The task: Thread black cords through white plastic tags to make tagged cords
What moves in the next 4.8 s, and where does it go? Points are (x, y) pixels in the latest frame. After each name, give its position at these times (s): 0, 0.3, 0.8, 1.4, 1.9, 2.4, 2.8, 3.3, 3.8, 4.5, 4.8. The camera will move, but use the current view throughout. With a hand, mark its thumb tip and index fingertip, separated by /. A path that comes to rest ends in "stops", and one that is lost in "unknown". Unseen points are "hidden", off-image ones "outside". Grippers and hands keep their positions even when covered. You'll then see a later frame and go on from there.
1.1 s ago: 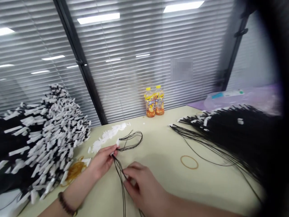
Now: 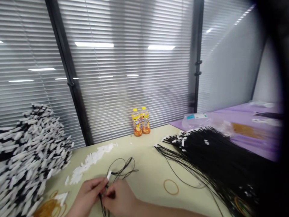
black cord bundle with white tag: (110, 180) (110, 180) (108, 181) (108, 183) (106, 184) (104, 182) (101, 183) (100, 183) (105, 182) stops
left hand: (109, 178)/(110, 187) (109, 179)/(110, 188) (107, 178)/(110, 185) (107, 180)/(108, 188) (106, 180)/(108, 186) (104, 178)/(107, 181) (104, 178)/(107, 181) (102, 177)/(105, 179) (104, 178)/(107, 180) stops
right hand: (107, 198)/(106, 204) (105, 200)/(104, 204) (107, 194)/(103, 203) (105, 194)/(106, 206) (107, 200)/(106, 200) (109, 193)/(107, 192) (134, 136)/(128, 138) (141, 126)/(140, 128) (115, 187)/(114, 192) (117, 187)/(114, 190) (117, 186)/(116, 189)

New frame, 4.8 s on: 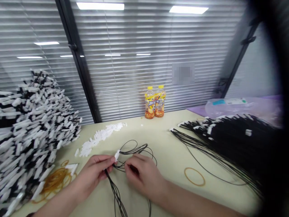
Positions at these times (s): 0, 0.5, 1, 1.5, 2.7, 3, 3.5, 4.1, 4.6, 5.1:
black cord bundle with white tag: (116, 163) (117, 164) (117, 165) (116, 165) (121, 165) (123, 166) (104, 146) (98, 147) (96, 149) (127, 171)
left hand: (115, 160)/(118, 163) (116, 161)/(118, 164) (116, 161)/(119, 164) (115, 161)/(118, 163) (119, 168)/(122, 166) (122, 170)/(123, 176) (106, 151)/(107, 148) (97, 147)/(99, 142) (93, 145)/(96, 141) (125, 168)/(122, 179)
right hand: (130, 171)/(129, 173) (130, 171)/(129, 173) (130, 171)/(129, 173) (130, 172)/(128, 173) (129, 175)/(128, 177) (128, 176)/(128, 177) (131, 168)/(124, 155) (136, 185)/(120, 173) (139, 175)/(129, 181) (142, 138)/(135, 144)

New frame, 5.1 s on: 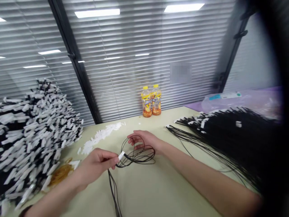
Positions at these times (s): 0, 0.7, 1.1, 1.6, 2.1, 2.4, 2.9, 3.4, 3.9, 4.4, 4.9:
black cord bundle with white tag: (121, 160) (121, 159) (121, 159) (119, 156) (119, 156) (120, 157) (120, 158) (119, 157) (114, 162) (116, 158) (115, 154)
left hand: (119, 157)/(117, 167) (119, 160)/(121, 166) (120, 160)/(120, 170) (117, 158)/(118, 167) (118, 160)/(118, 169) (119, 161)/(119, 170) (118, 160)/(119, 168) (117, 158)/(120, 167) (117, 157)/(116, 168) (119, 157)/(120, 165) (114, 153)/(117, 153)
right hand: (136, 132)/(130, 138) (112, 178)/(117, 183) (116, 177)/(118, 181) (116, 172)/(116, 178) (118, 179)/(117, 182) (119, 185)/(119, 185) (119, 181)/(118, 184) (118, 186)/(115, 182) (127, 148)/(121, 158) (157, 87)/(150, 89) (121, 158)/(121, 163)

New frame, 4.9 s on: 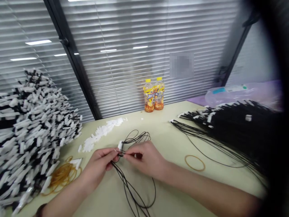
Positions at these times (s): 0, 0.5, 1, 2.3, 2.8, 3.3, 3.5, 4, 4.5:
black cord bundle with white tag: (121, 153) (120, 154) (121, 155) (122, 155) (86, 139) (142, 182) (141, 178) (135, 165) (134, 159)
right hand: (128, 157)/(128, 163) (133, 154)/(130, 159) (133, 153)/(134, 162) (130, 158)/(131, 161) (134, 159)/(130, 162) (142, 143)/(133, 140) (143, 144)/(133, 134) (144, 130)/(142, 125) (223, 61)/outside

